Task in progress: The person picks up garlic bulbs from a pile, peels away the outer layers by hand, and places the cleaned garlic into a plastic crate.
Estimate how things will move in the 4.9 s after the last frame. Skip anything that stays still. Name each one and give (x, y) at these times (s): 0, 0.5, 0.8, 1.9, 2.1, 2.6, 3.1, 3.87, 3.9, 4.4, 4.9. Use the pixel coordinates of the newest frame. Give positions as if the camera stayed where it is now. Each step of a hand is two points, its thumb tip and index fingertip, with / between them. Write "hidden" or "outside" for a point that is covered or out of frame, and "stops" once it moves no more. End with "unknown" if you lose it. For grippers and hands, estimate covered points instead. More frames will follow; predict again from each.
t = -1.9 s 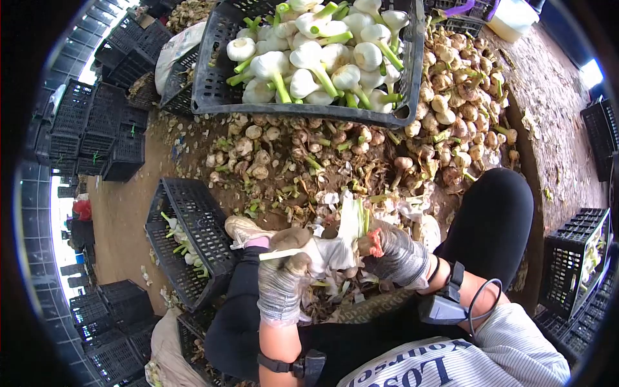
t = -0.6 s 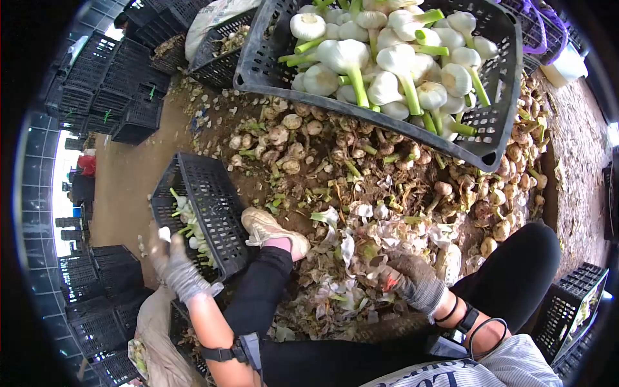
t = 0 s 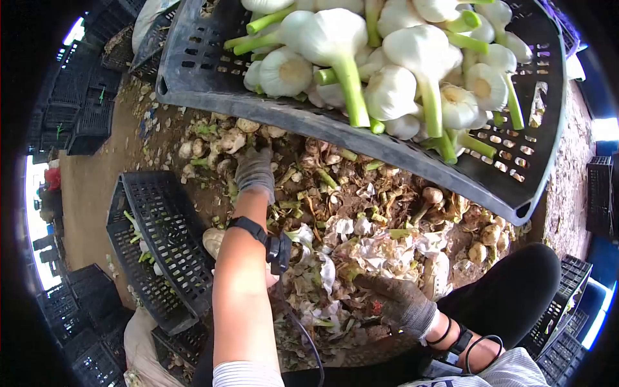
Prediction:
garlic bulb: (256, 151) (369, 355) outside outside (402, 384) outside outside outside outside (361, 359) (378, 384)
left hand: (267, 166)/(259, 146) (394, 381)/(346, 329) outside outside/(388, 362) (384, 377)/(373, 366) outside outside outside outside (343, 378)/(323, 352) outside
right hand: (370, 305)/(360, 279) (400, 361)/(386, 330) outside/(413, 363) (432, 347)/(416, 344) (448, 376)/(425, 361) (515, 373)/(518, 312) outside/(416, 374) outside outside (422, 386)/(430, 357) (428, 376)/(425, 351)

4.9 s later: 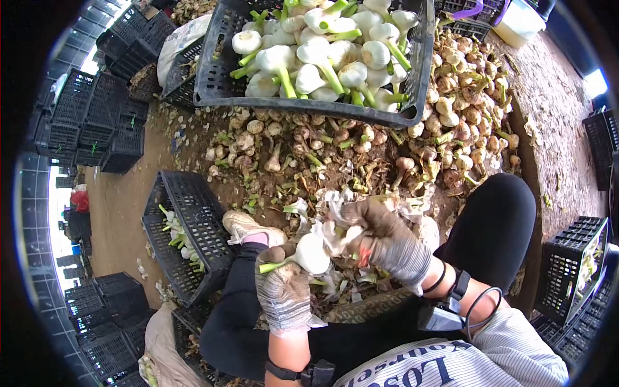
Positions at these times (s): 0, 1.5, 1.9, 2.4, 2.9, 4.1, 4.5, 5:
garlic bulb: (310, 253) (255, 43) stops
garlic bulb: (273, 163) (277, 168) (304, 206) (324, 259) (328, 255) (309, 260) (318, 248) (318, 239)
left hand: (295, 268)/(286, 257) (283, 167)/(274, 157) (317, 220)/(297, 190) (346, 281)/(310, 241) (307, 260)/(334, 232) (325, 272)/(295, 224) (325, 267)/(299, 226) (285, 267)/(286, 227)
right hand: (346, 239)/(342, 218) (331, 221)/(335, 222) (330, 217)/(332, 195) (343, 253)/(334, 234) (357, 250)/(348, 242) (337, 274)/(321, 245) (346, 245)/(341, 236) (365, 217)/(351, 207)

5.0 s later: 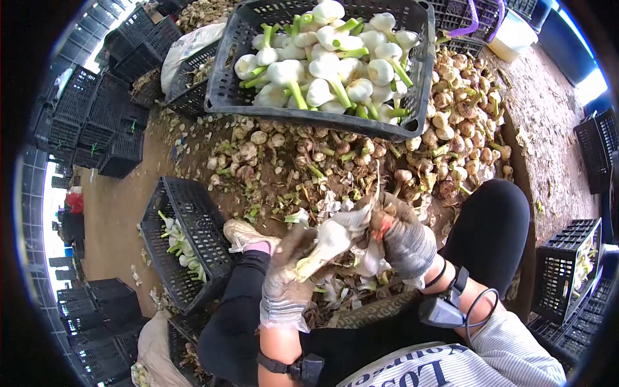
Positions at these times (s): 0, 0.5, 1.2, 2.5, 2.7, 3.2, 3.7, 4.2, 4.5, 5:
garlic bulb: (331, 239) (259, 291) hidden hidden hidden hidden hidden hidden hidden hidden
garlic bulb: hidden hidden hidden hidden (242, 152) (283, 184) (337, 335) (369, 336) (360, 316) (370, 321)
left hand: (302, 265)/(301, 228) (265, 308)/(246, 277) (171, 196)/(169, 191) (233, 136)/(229, 137) (254, 156)/(244, 155) (300, 190)/(291, 184) (360, 327)/(327, 292) (376, 329)/(336, 284) (317, 281)/(340, 273) (360, 308)/(352, 296)
right hand: (378, 215)/(363, 208) (307, 260)/(291, 252) (311, 224)/(315, 210) (319, 232)/(328, 229) (338, 272)/(335, 257) (322, 240)/(330, 234) (348, 295)/(344, 267) (383, 301)/(369, 287) (388, 293)/(372, 281) (400, 275)/(380, 275)

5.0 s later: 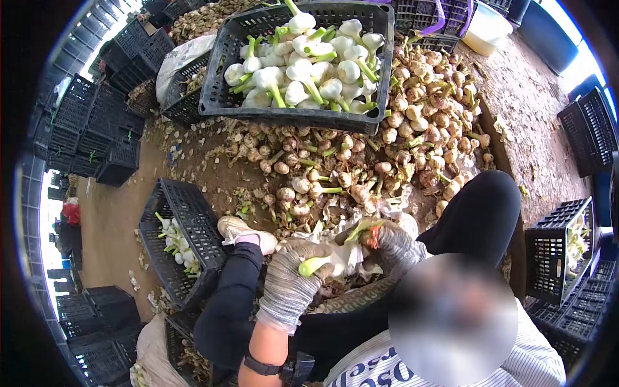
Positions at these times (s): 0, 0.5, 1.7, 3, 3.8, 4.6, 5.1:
garlic bulb: (331, 262) (291, 252) (309, 254) hidden (296, 30) stops
garlic bulb: hidden hidden hidden (293, 196) (306, 263) (319, 271) (321, 256)
left hand: (332, 270)/(325, 258) (287, 274)/(278, 267) (320, 272)/(293, 274) (307, 191)/(300, 180) (334, 277)/(292, 243) (329, 285)/(306, 258) (317, 254)/(313, 243)
right hand: (366, 236)/(351, 240) (408, 190)/(393, 160) (335, 265)/(328, 247) (355, 230)/(348, 220) (336, 258)/(325, 245) (346, 270)/(334, 255) (352, 265)/(336, 251)

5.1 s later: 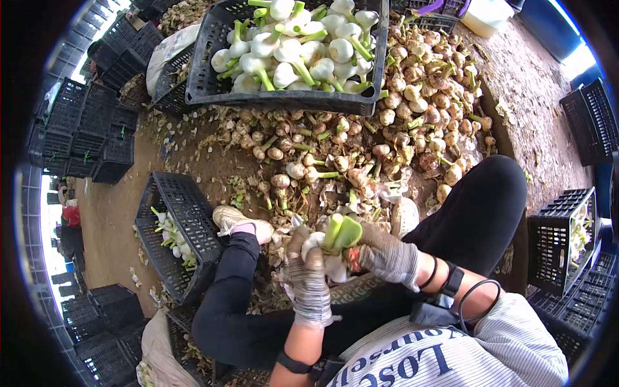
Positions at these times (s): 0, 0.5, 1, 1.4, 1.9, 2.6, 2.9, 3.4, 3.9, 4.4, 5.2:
garlic bulb: (315, 248) (306, 276) (291, 251) (309, 264) (281, 232) (275, 186) (268, 30) (259, 77) stops
garlic bulb: (358, 177) (358, 177) (358, 177) (358, 177) (358, 177) (358, 177) (358, 177) (353, 180) (320, 238) (323, 259) (326, 244)
left hand: (310, 246)/(307, 234) (291, 275)/(309, 247) (266, 243)/(282, 231) (288, 235)/(308, 235) (259, 225)/(272, 218) (249, 170)/(266, 164) (327, 126)/(319, 119) (358, 191)/(347, 174) (335, 254)/(305, 216) (332, 275)/(302, 237) (324, 250)/(316, 229)
right hand: (346, 260)/(330, 243) (389, 236)/(354, 227) (440, 169)/(402, 158) (336, 260)/(323, 228) (316, 284)/(312, 270) (337, 257)/(340, 251) (361, 237)/(355, 216) (382, 190)/(382, 186) (349, 223)/(341, 209) (349, 244)/(343, 237) (377, 224)/(374, 233)

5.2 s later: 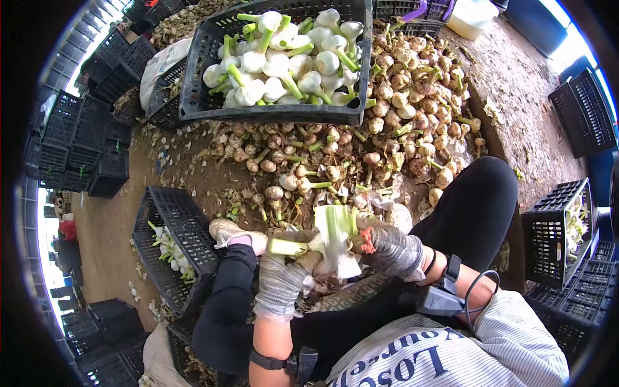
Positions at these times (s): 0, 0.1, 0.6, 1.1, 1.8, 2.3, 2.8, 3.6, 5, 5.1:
garlic bulb: (319, 252) (313, 241) (273, 244) (312, 253) (225, 48) stops
garlic bulb: (274, 193) (274, 193) (274, 193) (274, 193) (274, 193) (276, 180) (303, 231) (313, 262) (289, 242) (309, 243)
left hand: (317, 257)/(309, 238) (313, 255)/(301, 240) (257, 267)/(251, 257) (275, 259)/(284, 248) (205, 113)/(199, 104) (296, 186)/(283, 171) (316, 242)/(282, 200) (304, 268)/(302, 232) (257, 246)/(273, 223) (274, 246)/(287, 227)
right hand: (367, 230)/(365, 239) (368, 224)/(362, 229) (449, 147)/(433, 125) (351, 229)/(353, 212) (351, 232)/(339, 220) (338, 223)/(330, 210) (335, 218)/(325, 208) (343, 256)/(332, 242) (340, 253)/(328, 205) (336, 252)/(326, 214)

